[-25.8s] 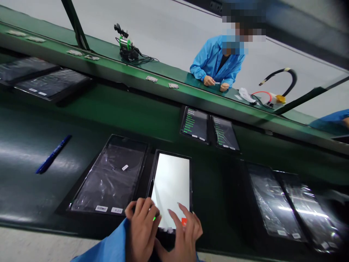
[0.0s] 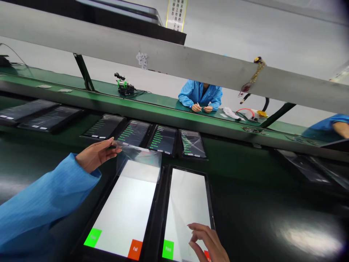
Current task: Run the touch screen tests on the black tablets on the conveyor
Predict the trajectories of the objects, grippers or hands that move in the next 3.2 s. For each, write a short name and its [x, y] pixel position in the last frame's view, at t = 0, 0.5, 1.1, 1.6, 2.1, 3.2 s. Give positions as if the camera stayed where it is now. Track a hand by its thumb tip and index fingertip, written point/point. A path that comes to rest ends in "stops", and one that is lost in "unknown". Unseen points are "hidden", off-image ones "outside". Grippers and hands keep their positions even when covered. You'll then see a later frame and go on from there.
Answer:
clear protective screen film: [140, 162] [141, 157] [140, 165] [139, 167] [139, 171] [138, 167]
left hand: [110, 138]/[115, 143] [115, 139]/[117, 142] [124, 156]/[122, 143] [122, 161]/[124, 149] [121, 163]/[124, 152] [119, 158]/[122, 154]

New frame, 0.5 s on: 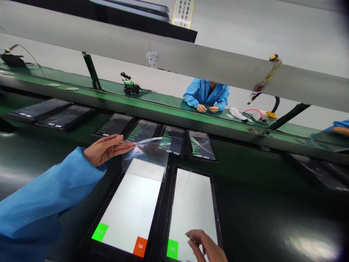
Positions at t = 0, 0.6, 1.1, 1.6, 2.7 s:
clear protective screen film: [147, 156] [145, 164] [145, 166] [145, 169] [144, 166]
left hand: [122, 138]/[123, 140] [130, 154]/[129, 141] [128, 160]/[130, 147] [128, 162]/[130, 151] [125, 156]/[129, 152]

